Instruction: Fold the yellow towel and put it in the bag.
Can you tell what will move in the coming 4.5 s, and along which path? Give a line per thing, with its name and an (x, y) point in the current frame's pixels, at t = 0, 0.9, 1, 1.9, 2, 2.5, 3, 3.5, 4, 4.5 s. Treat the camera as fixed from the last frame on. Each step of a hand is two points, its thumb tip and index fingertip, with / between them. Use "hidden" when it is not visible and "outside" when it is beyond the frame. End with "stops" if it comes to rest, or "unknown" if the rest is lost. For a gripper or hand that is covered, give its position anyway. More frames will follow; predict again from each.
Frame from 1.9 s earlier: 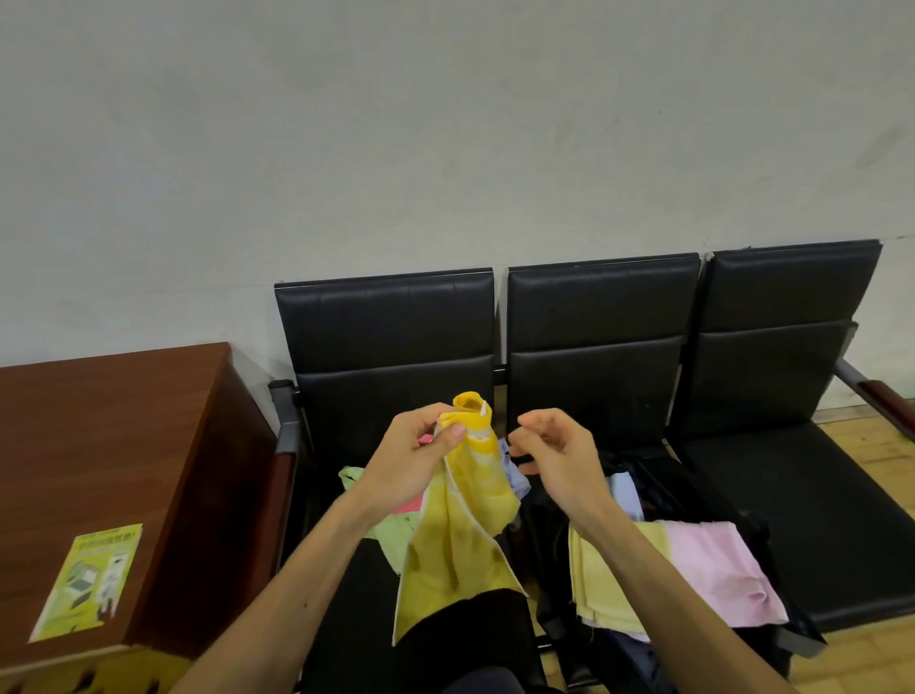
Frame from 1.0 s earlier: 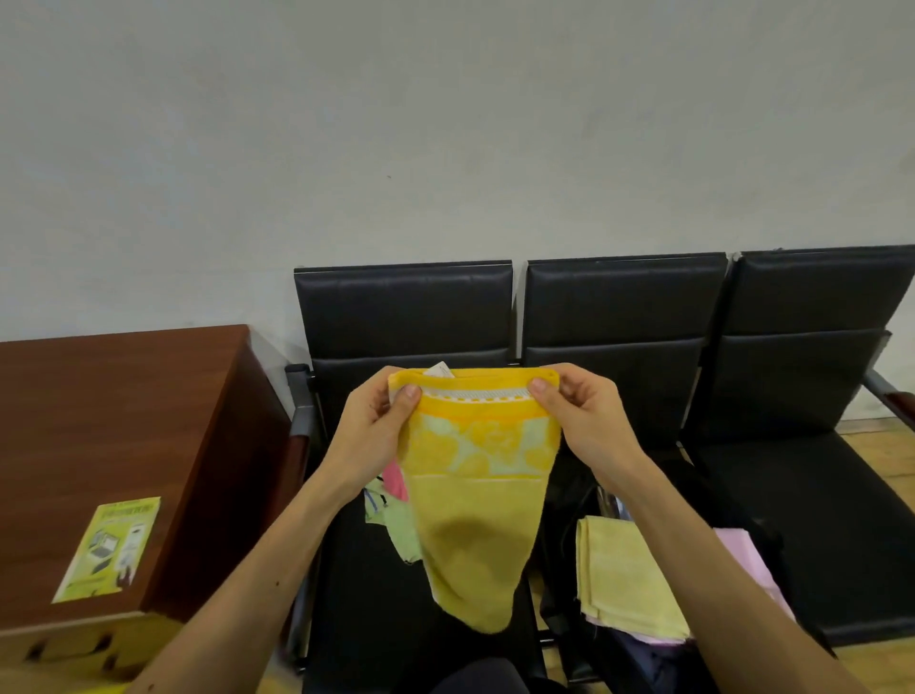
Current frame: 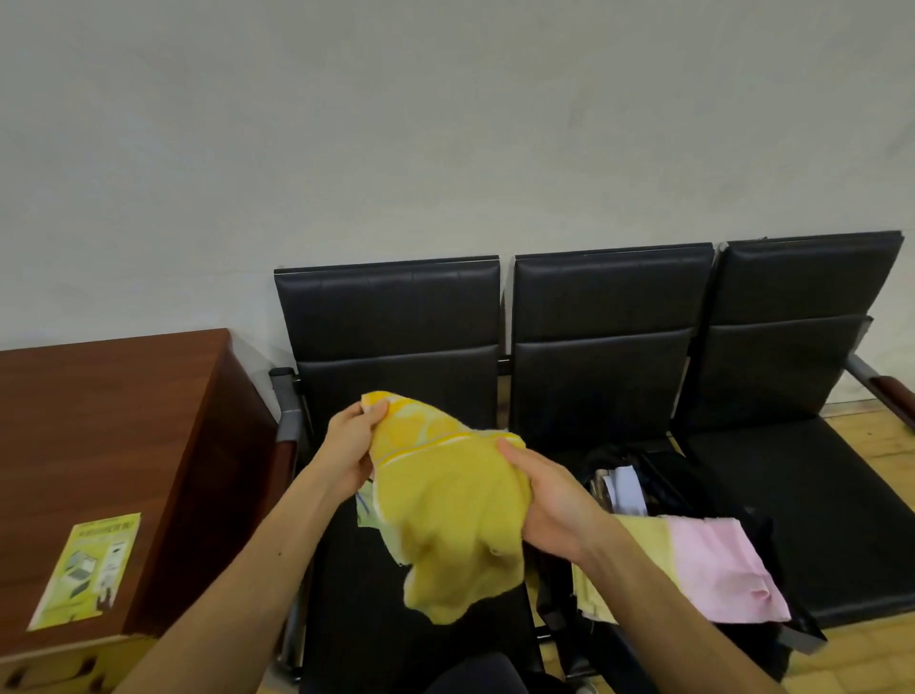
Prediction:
bright yellow patterned towel: (450, 501) (459, 447) (439, 458) (462, 451) (458, 441) (460, 447) (468, 460) (462, 464) (458, 482) (450, 468)
left hand: (387, 398)/(394, 401) (434, 416)/(443, 405) (420, 389)/(439, 394) (418, 387)/(404, 363) (427, 389)/(419, 352) (429, 394)/(427, 368) (432, 399)/(425, 388) (435, 401)/(442, 400) (430, 373)/(446, 382) (398, 362)/(411, 371)
right hand: (492, 444)/(473, 446) (522, 375)/(486, 393) (464, 449)/(454, 446) (510, 390)/(503, 392) (513, 383)/(508, 382) (515, 403)/(522, 376) (523, 401)/(531, 396) (530, 442)/(537, 444) (532, 444)/(522, 431) (481, 479)/(477, 464)

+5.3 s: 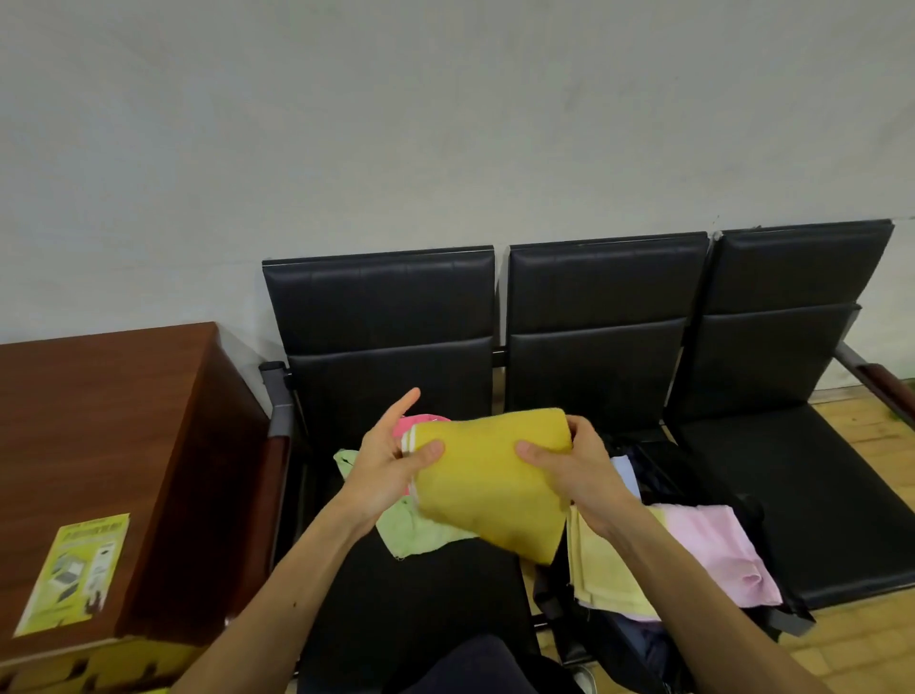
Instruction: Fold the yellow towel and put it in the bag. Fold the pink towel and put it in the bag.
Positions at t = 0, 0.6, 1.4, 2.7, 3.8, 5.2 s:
bright yellow patterned towel: (489, 475) (482, 449) (518, 458) (720, 548) (724, 536) (724, 536)
bright pink towel: (417, 424) (417, 424) (417, 424) (417, 424) (417, 424) (403, 374)
left hand: (443, 448)/(420, 390) (446, 436)/(433, 385) (475, 421)/(455, 412) (703, 534)/(673, 520) (619, 483)/(618, 486) (414, 453)/(412, 445)
right hand: (514, 445)/(547, 417) (517, 441)/(532, 393) (562, 435)/(556, 411) (746, 525)/(758, 531) (662, 495)/(664, 486) (443, 455)/(450, 456)

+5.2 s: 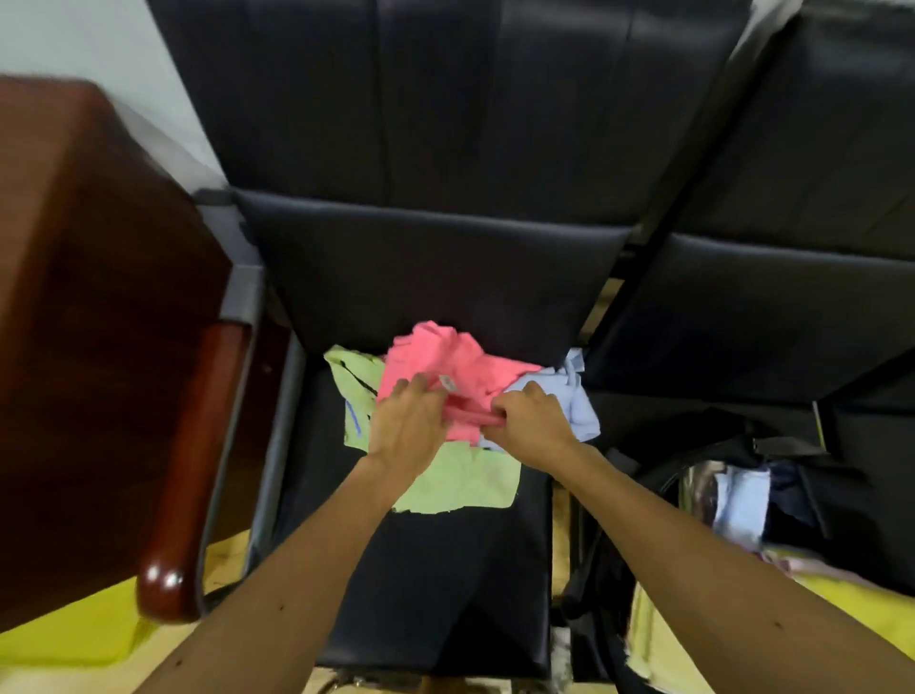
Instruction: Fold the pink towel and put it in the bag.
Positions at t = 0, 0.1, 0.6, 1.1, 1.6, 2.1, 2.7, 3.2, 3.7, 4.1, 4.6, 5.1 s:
bright pink towel: (440, 375) (454, 382) (586, 295) hidden hidden hidden outside outside outside outside outside outside
left hand: (439, 410)/(438, 389) (430, 393)/(429, 372) unknown
right hand: (487, 426)/(499, 430) (502, 410)/(505, 412) unknown

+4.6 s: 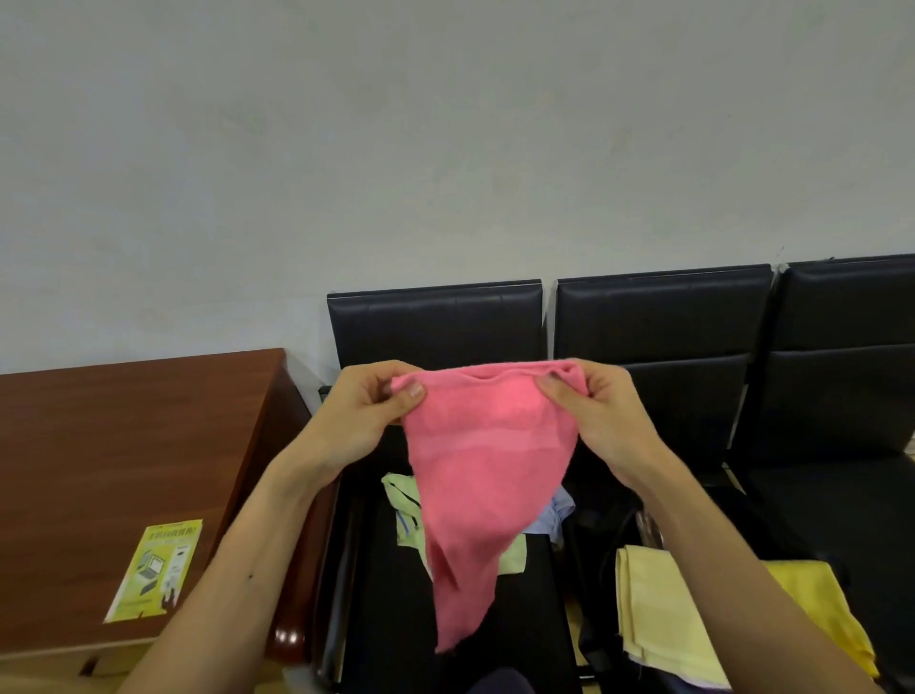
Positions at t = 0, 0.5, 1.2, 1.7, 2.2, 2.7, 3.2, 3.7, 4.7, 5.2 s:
bright pink towel: (483, 472) (489, 482) (465, 507) (463, 514) (493, 500) (466, 533) (461, 529) (482, 511) (480, 503) (487, 519)
left hand: (422, 383)/(441, 387) (409, 382)/(430, 386) (440, 377)/(459, 381) (387, 416)/(417, 426) (430, 481)/(477, 511) (443, 449)/(460, 454) (438, 465)/(453, 463) (430, 466)/(431, 452) (440, 466)/(446, 426) (445, 509)/(453, 481)
right hand: (540, 378)/(526, 380) (546, 378)/(530, 416) (476, 546)/(470, 545) (508, 430)/(467, 441) (561, 377)/(519, 388) (529, 445)/(479, 474) (507, 463)/(492, 464) (520, 431)/(504, 432) (517, 443)/(538, 410) (513, 472)/(515, 435)

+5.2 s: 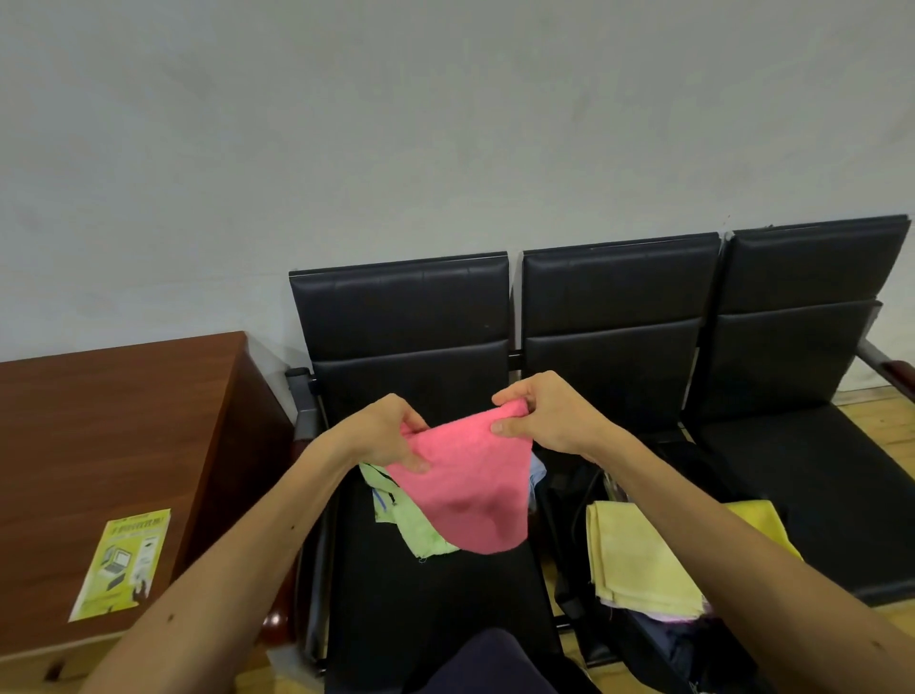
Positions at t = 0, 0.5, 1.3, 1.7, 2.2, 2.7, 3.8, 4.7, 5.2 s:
bright pink towel: (469, 477) (464, 495) (492, 450) (448, 479) (487, 481) (484, 479) (484, 457) (480, 479) (467, 454)
left hand: (428, 471)/(434, 445) (430, 451)/(414, 461) (436, 363)/(460, 367) (394, 361)/(408, 373) (375, 394)/(432, 403) (433, 446)/(416, 432) (446, 431)/(452, 408) (461, 445)/(451, 440) (446, 373)/(456, 375)
right hand: (493, 429)/(493, 396) (513, 431)/(546, 449) (581, 360)/(538, 377) (498, 475)/(484, 464) (514, 408)/(490, 397) (512, 447)/(518, 433) (529, 418)/(529, 396) (535, 467)/(523, 477) (501, 479)/(497, 460)

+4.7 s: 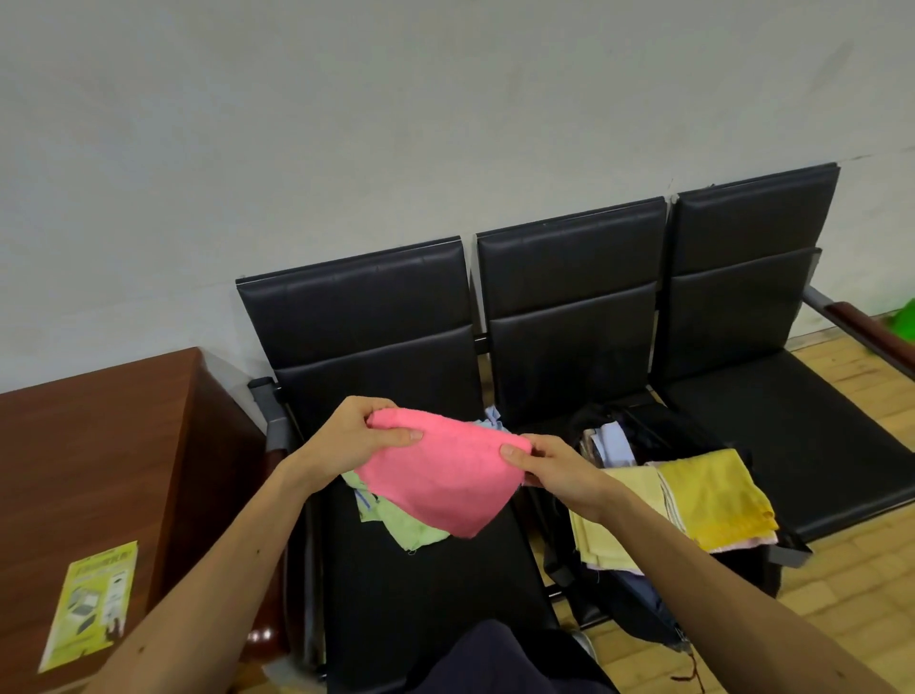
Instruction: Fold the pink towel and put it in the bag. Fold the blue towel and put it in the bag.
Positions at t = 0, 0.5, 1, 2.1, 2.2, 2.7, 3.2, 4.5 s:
bright pink towel: (446, 468) (430, 443) (524, 397) (621, 490) (623, 496) (608, 472) stops
light blue towel: (490, 421) (490, 421) (490, 421) (490, 421) (490, 421) (490, 421) (484, 439) (493, 337)
left hand: (423, 436)/(413, 433) (399, 366)/(411, 367) (461, 371)/(498, 386) (612, 515)/(583, 490) (612, 521)/(581, 495) (527, 476)/(523, 474) (459, 482)/(454, 474) (442, 249)/(454, 261)
right hand: (501, 448)/(490, 460) (466, 465)/(462, 446) (552, 371)/(531, 371) (651, 489)/(648, 481) (656, 495)/(655, 491) (583, 449)/(580, 434) (474, 480)/(461, 468) (484, 228)/(474, 221)

